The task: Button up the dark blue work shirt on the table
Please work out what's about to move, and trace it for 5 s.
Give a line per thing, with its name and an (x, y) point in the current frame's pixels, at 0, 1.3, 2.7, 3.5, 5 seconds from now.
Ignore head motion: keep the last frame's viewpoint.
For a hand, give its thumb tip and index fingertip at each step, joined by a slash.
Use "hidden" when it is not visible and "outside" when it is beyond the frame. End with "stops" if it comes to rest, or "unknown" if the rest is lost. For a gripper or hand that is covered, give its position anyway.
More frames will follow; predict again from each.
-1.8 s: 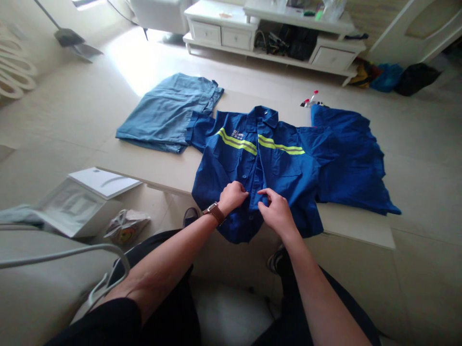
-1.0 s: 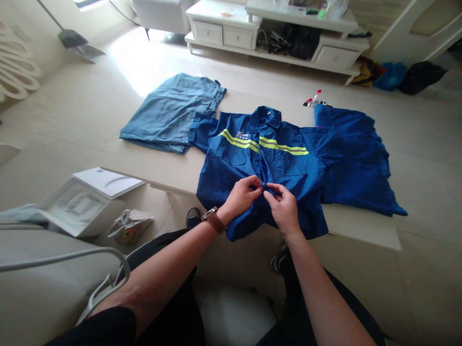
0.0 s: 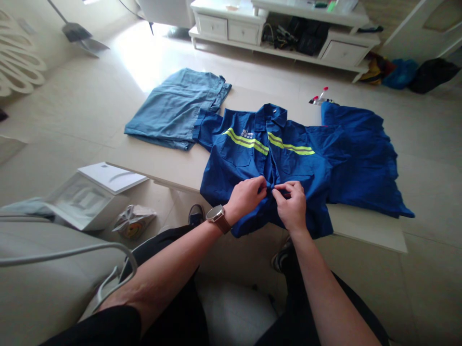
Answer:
dark blue work shirt with yellow stripes: (268, 169) (268, 170) (265, 169) (266, 170) (264, 179)
left hand: (264, 190)/(265, 189) (271, 188)/(271, 190) (271, 184)/(267, 185) (269, 199)/(273, 191) (254, 197)/(255, 199)

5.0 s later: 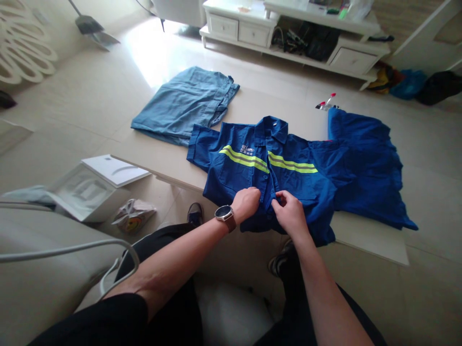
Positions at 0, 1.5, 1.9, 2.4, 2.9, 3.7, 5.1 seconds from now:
dark blue work shirt with yellow stripes: (269, 182) (268, 183) (269, 183) (267, 183) (265, 190) stops
left hand: (257, 200)/(257, 202) (272, 193)/(270, 191) (272, 192)/(271, 189) (267, 200)/(273, 197) (261, 209)/(266, 212) (261, 195)/(262, 195) (268, 193)/(271, 192)

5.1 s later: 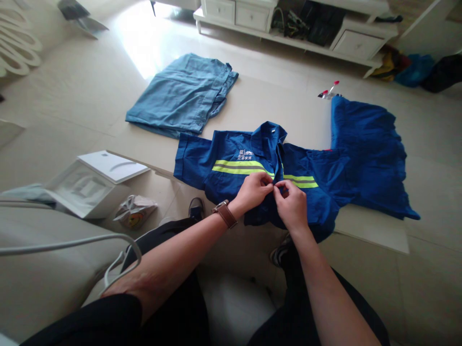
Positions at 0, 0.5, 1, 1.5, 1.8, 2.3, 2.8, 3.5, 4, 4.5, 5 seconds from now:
left hand: (271, 186)/(273, 185) (272, 185)/(274, 184) (270, 192)/(274, 186) (266, 206)/(273, 203) (263, 206)/(269, 206) (265, 188)/(263, 184) (269, 179)/(269, 178) (271, 181)/(272, 180) (284, 184)/(277, 183) (276, 183)/(278, 184) (275, 180)/(276, 182)
right hand: (275, 187)/(273, 188) (279, 186)/(277, 185) (278, 186)/(278, 188) (281, 189)/(275, 188) (278, 188)/(276, 186) (279, 189)/(278, 187) (282, 192)/(282, 178) (278, 191)/(275, 181) stops

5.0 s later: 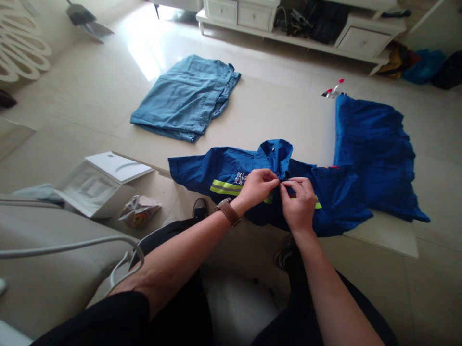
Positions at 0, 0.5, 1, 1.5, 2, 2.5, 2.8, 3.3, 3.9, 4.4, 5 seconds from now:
dark blue work shirt with yellow stripes: (271, 192) (271, 191) (270, 191) (269, 190) (267, 189) (266, 189) (267, 189) (268, 190) (264, 185) (262, 185) (267, 192)
left hand: (278, 181)/(279, 183) (279, 186)/(281, 181) (274, 185)/(280, 181) (275, 194)/(270, 196) (282, 182)/(270, 188) (279, 184)/(269, 187) (281, 191)/(273, 191) (283, 191)/(277, 190) (280, 182)/(282, 171) (274, 185)/(269, 185) (205, 158)/(205, 157)
right hand: (283, 185)/(279, 185) (288, 182)/(287, 186) (283, 186)/(285, 190) (283, 187)/(286, 181) (274, 197)/(275, 197) (286, 187)/(285, 185) (287, 189)/(289, 167) (289, 185)/(290, 171) (265, 202)/(270, 212) (303, 187)/(303, 179) (358, 188)/(358, 188)

